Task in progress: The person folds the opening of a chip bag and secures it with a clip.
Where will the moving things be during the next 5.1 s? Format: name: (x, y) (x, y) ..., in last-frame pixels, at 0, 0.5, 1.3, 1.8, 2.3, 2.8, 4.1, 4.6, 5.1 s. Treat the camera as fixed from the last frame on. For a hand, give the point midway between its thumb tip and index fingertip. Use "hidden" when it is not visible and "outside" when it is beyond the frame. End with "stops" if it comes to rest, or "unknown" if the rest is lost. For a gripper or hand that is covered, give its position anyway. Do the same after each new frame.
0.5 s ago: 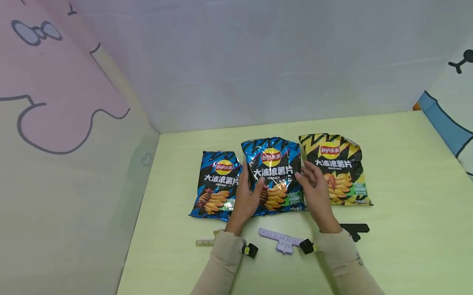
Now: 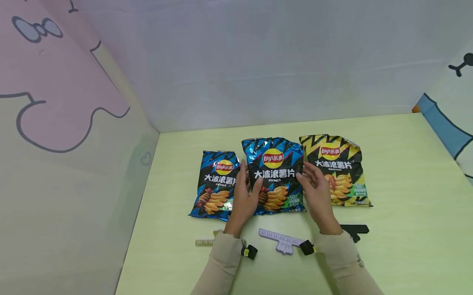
blue Lay's chip bag: (273, 175) (273, 177) (272, 182) stops
left hand: (250, 168) (250, 168) (247, 168) (243, 153) (266, 137) (270, 147) stops

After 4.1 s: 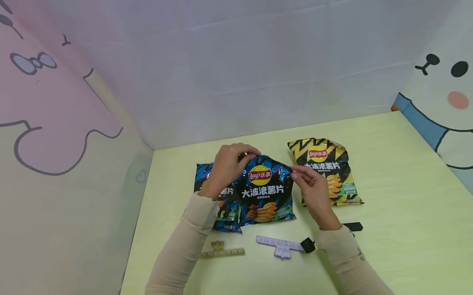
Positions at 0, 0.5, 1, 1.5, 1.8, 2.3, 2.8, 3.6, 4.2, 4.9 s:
right hand: (291, 170) (291, 170) (294, 167) (287, 171) (287, 172) (288, 172) (288, 172) (286, 172) (287, 174) (286, 207)

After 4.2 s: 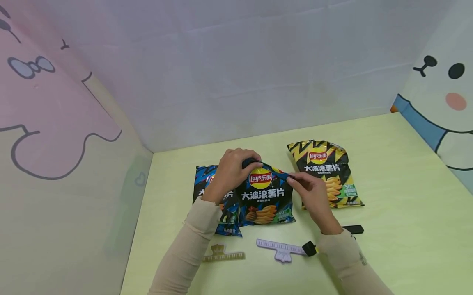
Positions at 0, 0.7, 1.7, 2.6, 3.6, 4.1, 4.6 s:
purple bag clip: (283, 248) (283, 248) (279, 247) (278, 241) (279, 236) (281, 224) (283, 211)
right hand: (286, 176) (286, 209) (276, 254) (280, 242) (275, 235) (277, 226) (282, 214)

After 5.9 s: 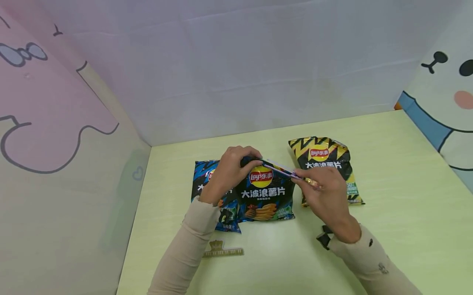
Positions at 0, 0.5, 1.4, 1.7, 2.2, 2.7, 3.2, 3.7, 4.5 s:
purple bag clip: (291, 175) (290, 172) (287, 173) (286, 173) (283, 173) (283, 171) (282, 171) (283, 169) (279, 160)
left hand: (261, 161) (260, 162) (259, 161) (257, 162) (253, 153) (251, 155) (245, 161) (247, 160) (237, 153)
right hand: (294, 176) (290, 174) (286, 173) (285, 175) (283, 175) (283, 173) (283, 173) (283, 170) (278, 159)

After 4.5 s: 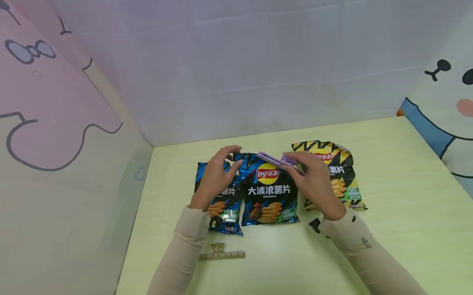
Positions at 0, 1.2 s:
left hand: (241, 155) (233, 163)
right hand: (281, 161) (282, 150)

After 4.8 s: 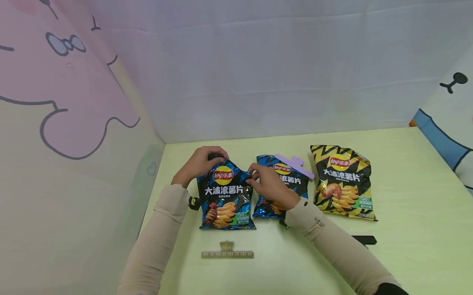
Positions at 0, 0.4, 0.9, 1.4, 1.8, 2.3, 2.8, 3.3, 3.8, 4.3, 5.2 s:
right hand: (245, 179) (247, 181) (242, 178) (243, 181) (242, 182) (246, 180) (245, 180) (225, 215) (222, 249) stops

